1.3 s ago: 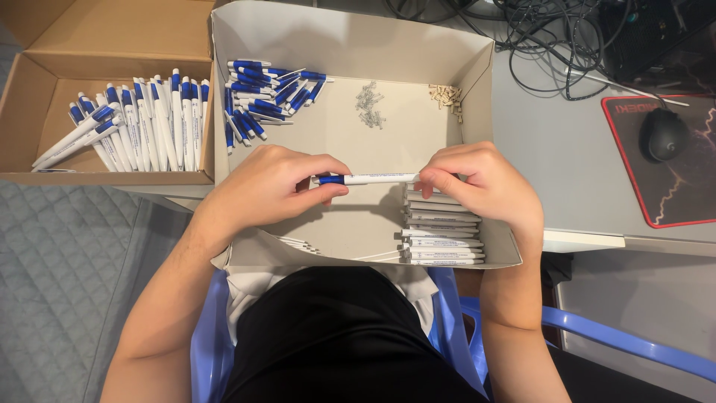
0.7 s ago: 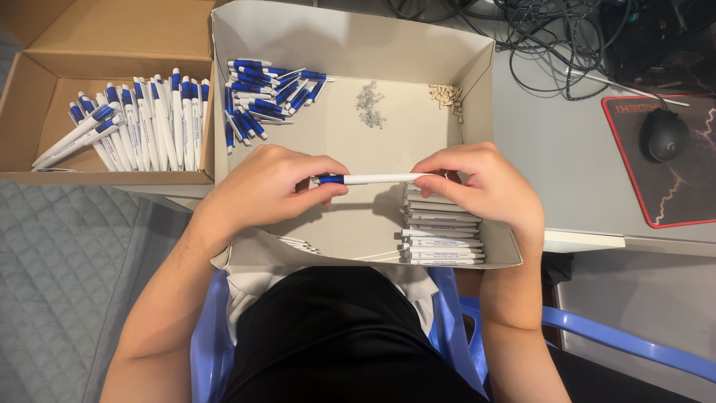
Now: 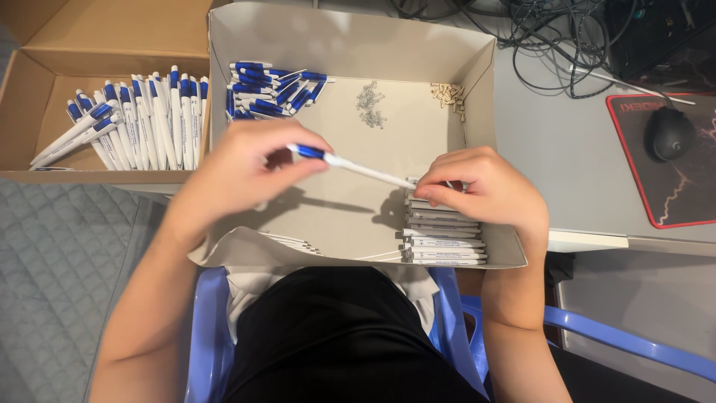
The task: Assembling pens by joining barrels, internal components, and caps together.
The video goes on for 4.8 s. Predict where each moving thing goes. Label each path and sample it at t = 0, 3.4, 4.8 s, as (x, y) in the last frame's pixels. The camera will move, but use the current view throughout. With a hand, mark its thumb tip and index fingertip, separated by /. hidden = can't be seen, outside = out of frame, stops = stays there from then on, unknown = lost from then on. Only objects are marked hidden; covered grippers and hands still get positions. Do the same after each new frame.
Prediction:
thin white ink refill: hidden (290, 214) (343, 160)
left hand: (324, 164)/(332, 154) (297, 205)/(276, 222) (343, 172)/(334, 167)
right hand: (418, 185)/(424, 202) (468, 166)/(473, 167) unknown

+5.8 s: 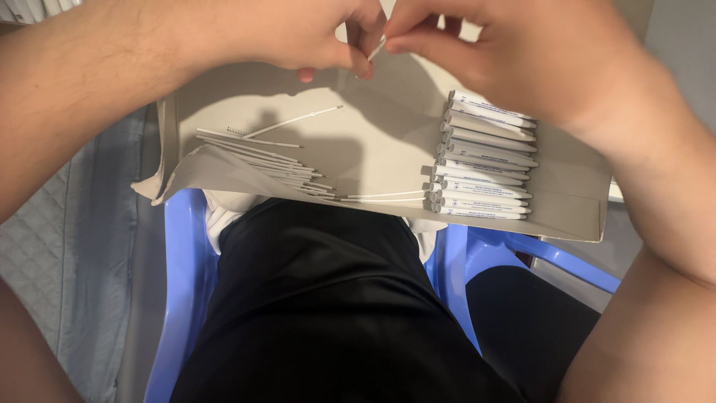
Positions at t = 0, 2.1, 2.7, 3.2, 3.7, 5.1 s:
thin white ink refill: (375, 52) (372, 54) (394, 33) (401, 9) (401, 15) hidden
small metal spring: (386, 38) (390, 35) (429, 9) (445, 2) (441, 11) hidden
white printed pen barrel: (492, 109) (492, 109) (493, 98) (513, 7) (500, 16) (422, 52)
left hand: (369, 75)/(358, 66) (363, 67)/(345, 77) (383, 45)/(356, 43) (385, 14)/(354, 21) (389, 19)/(357, 25) (430, 24)/(441, 18)
right hand: (397, 37)/(393, 40) (487, 44)/(488, 50) (474, 79)/(476, 82) (505, 25)/(506, 5) (482, 31)/(483, 10) (437, 42)/(445, 30)

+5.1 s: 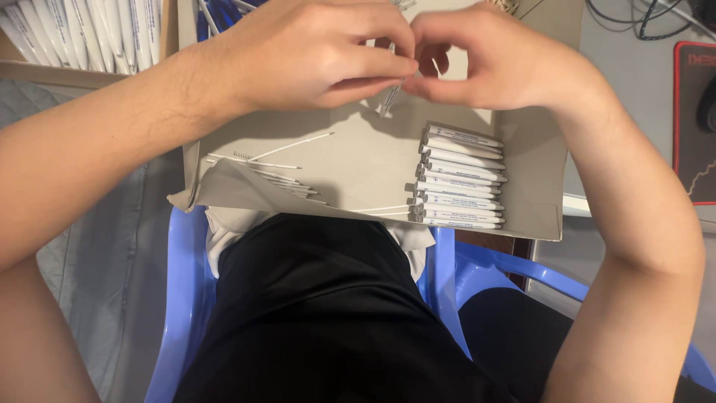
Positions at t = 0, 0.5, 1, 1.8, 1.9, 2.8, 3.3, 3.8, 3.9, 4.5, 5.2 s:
white printed pen barrel: (394, 95) (394, 98) (394, 98) (387, 101) (384, 101) (383, 100) (385, 99) (387, 98) (387, 99) (387, 99) (381, 105)
small beige click mechanism piece: hidden hidden (487, 22) (428, 61) (416, 73) (404, 78) (401, 81) (403, 78) (404, 78) (404, 78) (392, 90)
blue pen cap with white clicker: hidden hidden hidden hidden hidden hidden hidden hidden hidden (285, 22) (406, 60)
left hand: (400, 74)/(408, 70) (397, 81)/(405, 84) (396, 80)/(402, 81) (397, 91)/(375, 68) (396, 89)/(369, 68) (393, 89)/(364, 73) (379, 100)/(367, 70) (206, 18)/(222, 26) (211, 15)/(219, 26) (287, 29)/(284, 26) (422, 69)/(408, 42)

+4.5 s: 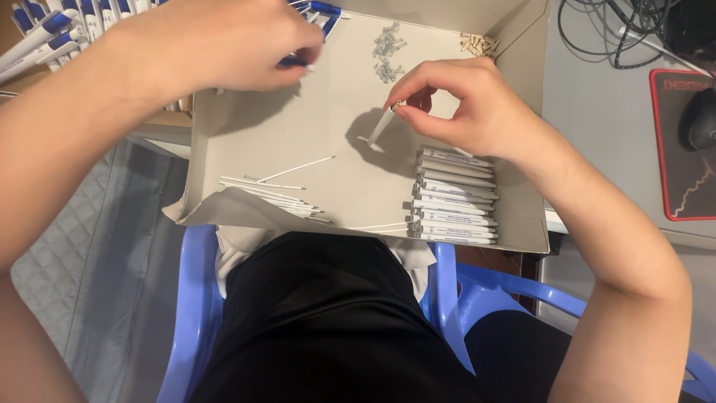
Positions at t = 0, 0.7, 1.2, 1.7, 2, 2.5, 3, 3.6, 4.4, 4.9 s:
white printed pen barrel: (383, 124) (378, 130) (379, 130) (377, 131) (378, 132) (415, 96) (411, 122) (409, 125) (424, 123) (408, 142)
small beige click mechanism piece: (396, 105) (386, 116) hidden hidden hidden hidden hidden hidden hidden hidden
blue pen cap with white clicker: (293, 62) (395, 91) (400, 99) (395, 102) (391, 103) (349, 87) (354, 119) (320, 122) (339, 121) (329, 144)
left hand: (295, 67)/(293, 64) (409, 98)/(396, 76) (419, 107)/(401, 89) (404, 108)/(394, 91) (406, 111)/(390, 89) (358, 109)/(370, 89) (376, 139)/(387, 115) (352, 135)/(364, 130) (332, 132)/(344, 117) (319, 156)/(330, 141)
right hand: (397, 108)/(394, 109) (394, 118)/(402, 115) (396, 120)/(414, 118) (394, 124)/(393, 121) (386, 142)/(379, 131) (403, 102)/(391, 99) (406, 125)/(394, 125) (454, 131)/(452, 122) (464, 133)/(458, 113) (448, 145)/(444, 135)

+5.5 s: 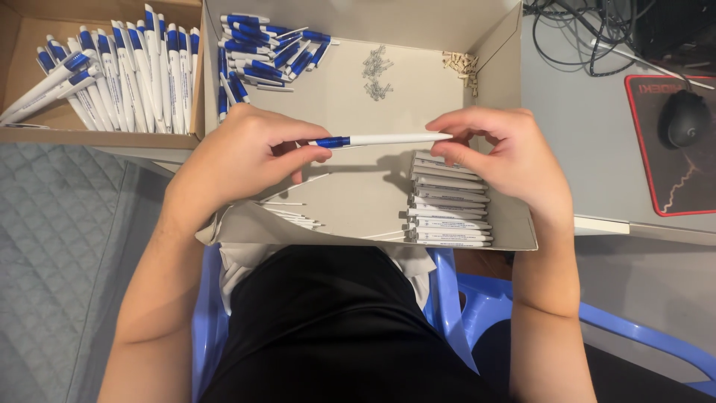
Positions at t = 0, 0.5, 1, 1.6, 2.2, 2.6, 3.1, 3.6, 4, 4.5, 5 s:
white printed pen barrel: (401, 138) (400, 144) (398, 146) (401, 142) (399, 145) (396, 149) (397, 154) stops
blue pen cap with white clicker: (329, 142) (331, 151) (330, 152) (330, 148) (329, 150) (329, 152) (330, 156) stops
left hand: (327, 154)/(326, 161) (327, 166)/(336, 147) (330, 163)/(336, 152) (331, 160)/(336, 150) (329, 161)/(335, 151) (330, 162)/(335, 155) stops
right hand: (435, 147)/(431, 137) (435, 145)/(428, 142) (436, 142)/(430, 152) (435, 148)/(428, 140) (427, 159)/(426, 139) (431, 150)/(428, 151) (428, 159)/(427, 154) (427, 163)/(427, 154) (427, 160)/(425, 160) (427, 164)/(429, 159) (426, 167)/(428, 156)

